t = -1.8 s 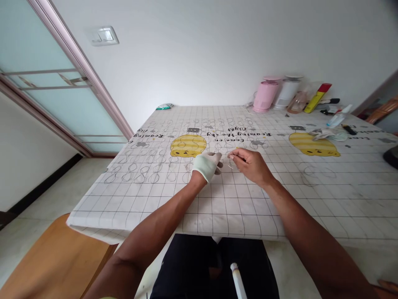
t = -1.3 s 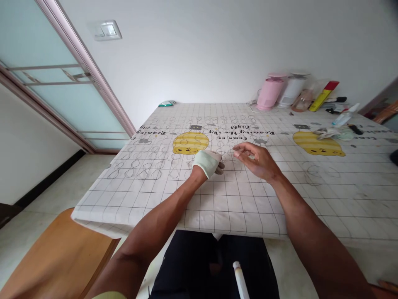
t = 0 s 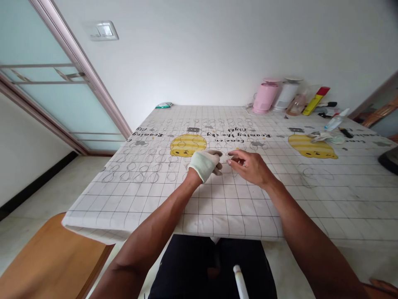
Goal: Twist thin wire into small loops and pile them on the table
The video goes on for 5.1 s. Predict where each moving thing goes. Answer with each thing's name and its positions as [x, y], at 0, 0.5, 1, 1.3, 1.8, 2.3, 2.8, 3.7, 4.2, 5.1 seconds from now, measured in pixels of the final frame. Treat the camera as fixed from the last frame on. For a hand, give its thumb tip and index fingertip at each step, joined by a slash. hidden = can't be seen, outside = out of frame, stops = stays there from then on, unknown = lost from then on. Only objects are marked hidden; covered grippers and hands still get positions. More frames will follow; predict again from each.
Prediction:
thin wire loop: [225, 160] [223, 161] [227, 153] [231, 159] [227, 159] [229, 159] [225, 160] [219, 180] [206, 178] [204, 176]
left hand: [219, 157]/[223, 154] [216, 157]/[217, 150] [219, 148]/[221, 156] [228, 158]/[231, 167] [225, 158]/[227, 165] [226, 160]/[229, 167] [222, 162]/[225, 170] [182, 201]/[190, 198] [188, 206]/[194, 209] [191, 208]/[196, 209]
right hand: [228, 162]/[227, 157] [228, 160]/[227, 164] [236, 151]/[234, 156] [233, 152]/[230, 156] [230, 154]/[228, 159] [232, 154]/[230, 157] [228, 158]/[227, 161] [221, 179]/[225, 181] [204, 175]/[209, 177] [197, 194]/[200, 173]

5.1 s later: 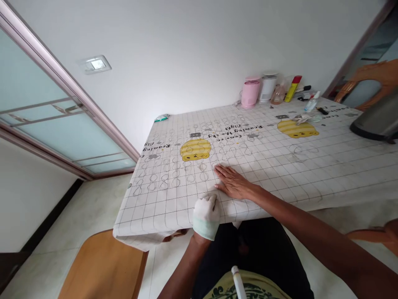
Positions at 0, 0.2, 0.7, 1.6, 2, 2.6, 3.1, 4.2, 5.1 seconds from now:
thin wire loop: hidden hidden hidden hidden hidden [299, 165] [305, 171] [317, 152] [256, 180]
left hand: [215, 199]/[218, 200] [214, 200]/[218, 199] [220, 181]/[209, 168] [209, 176]/[202, 165] [209, 175]/[204, 165] [210, 175]/[206, 166] [210, 174]/[206, 168] [228, 179]/[222, 169] [243, 174]/[246, 179]
right hand: [216, 187]/[214, 171] [215, 187]/[213, 171] [221, 184]/[213, 169] [222, 183]/[219, 166] [292, 175]/[294, 159] [293, 181]/[291, 168] [306, 177]/[301, 171] [334, 143]/[328, 142] [263, 177]/[263, 170]

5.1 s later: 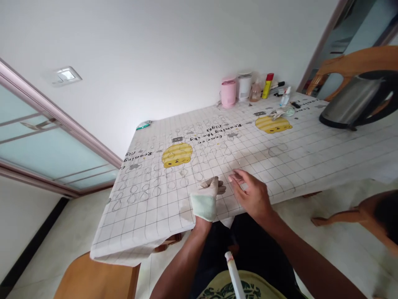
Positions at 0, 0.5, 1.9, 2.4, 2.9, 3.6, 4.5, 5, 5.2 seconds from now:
thin wire loop: [227, 182] [223, 183] hidden [217, 184] [218, 180] [215, 182] [218, 185] stops
left hand: [217, 176]/[221, 181] [223, 183]/[228, 186] unknown
right hand: [233, 179]/[233, 171] [227, 182]/[220, 178] [228, 181]/[228, 174] [224, 178]/[224, 186] [224, 175]/[224, 183] [220, 179]/[216, 181] [223, 185]/[217, 182] [226, 188]/[215, 186] [226, 184]/[219, 182]

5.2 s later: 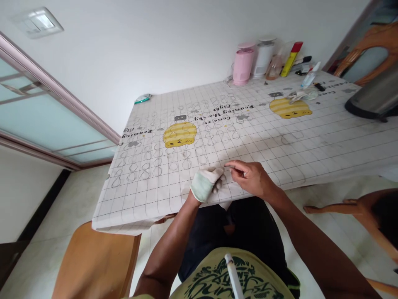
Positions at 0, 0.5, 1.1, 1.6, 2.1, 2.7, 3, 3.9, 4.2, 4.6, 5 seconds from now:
thin wire loop: [224, 169] [234, 164] [226, 163] [225, 166] [226, 166] [223, 171] [229, 165] [217, 160] [218, 156] [217, 153] [217, 153]
left hand: [222, 167]/[224, 178] [226, 167]/[230, 169] [220, 167]/[223, 163] [222, 169]/[226, 167] [224, 170]/[225, 167] [222, 169]/[227, 174] [225, 173]/[229, 176] [207, 185]/[211, 179] stops
right hand: [233, 170]/[225, 167] [239, 159]/[238, 154] [230, 167]/[224, 160] [229, 168]/[222, 162] [229, 165]/[224, 163] [227, 171]/[225, 173] [234, 158]/[231, 162] [223, 165]/[210, 163] [221, 167]/[212, 157] [218, 170]/[210, 159] [230, 164]/[221, 152]

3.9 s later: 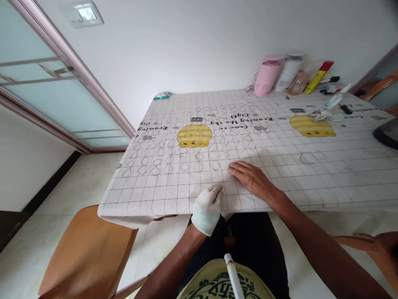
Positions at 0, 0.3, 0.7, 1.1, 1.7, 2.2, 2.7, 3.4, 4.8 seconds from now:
thin wire loop: [308, 158] [308, 158] [308, 158] [308, 158] [312, 158] [304, 176] [293, 176] [282, 183] [294, 185]
left hand: [218, 192]/[222, 186] [218, 193]/[224, 187] [219, 194]/[225, 190] [218, 194]/[224, 188] [219, 194]/[224, 186] [226, 194]/[230, 188] [230, 199]/[236, 192] [274, 177]/[271, 176] [283, 176]/[286, 181]
right hand: [237, 174]/[224, 169] [235, 176]/[227, 164] [231, 178]/[224, 165] [245, 174]/[238, 160] [310, 162]/[304, 164] [300, 190]/[291, 182] [291, 175]/[288, 180] [285, 191]/[281, 183] [304, 186]/[291, 187]

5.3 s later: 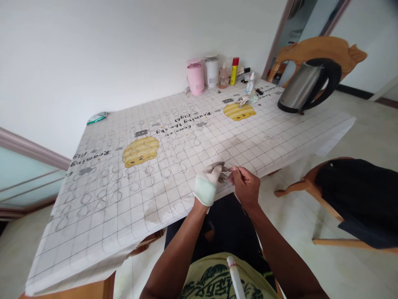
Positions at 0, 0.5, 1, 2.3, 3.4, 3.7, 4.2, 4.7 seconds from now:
thin wire loop: [229, 170] [227, 174] [225, 172] [216, 184] [210, 165] [198, 161] [192, 159] [192, 163]
left hand: [221, 166]/[225, 163] [224, 169]/[226, 170] [222, 174]/[219, 183] [218, 189]/[210, 193] [180, 188]/[183, 182] [164, 197]/[167, 189] [166, 198]/[169, 191] [168, 198]/[173, 190]
right hand: [234, 168]/[228, 171] [229, 174]/[230, 185] [228, 171]/[227, 160] [222, 179]/[214, 179] [213, 158]/[211, 158] [197, 153]/[194, 156] [196, 161]/[187, 154] [191, 179]/[186, 160]

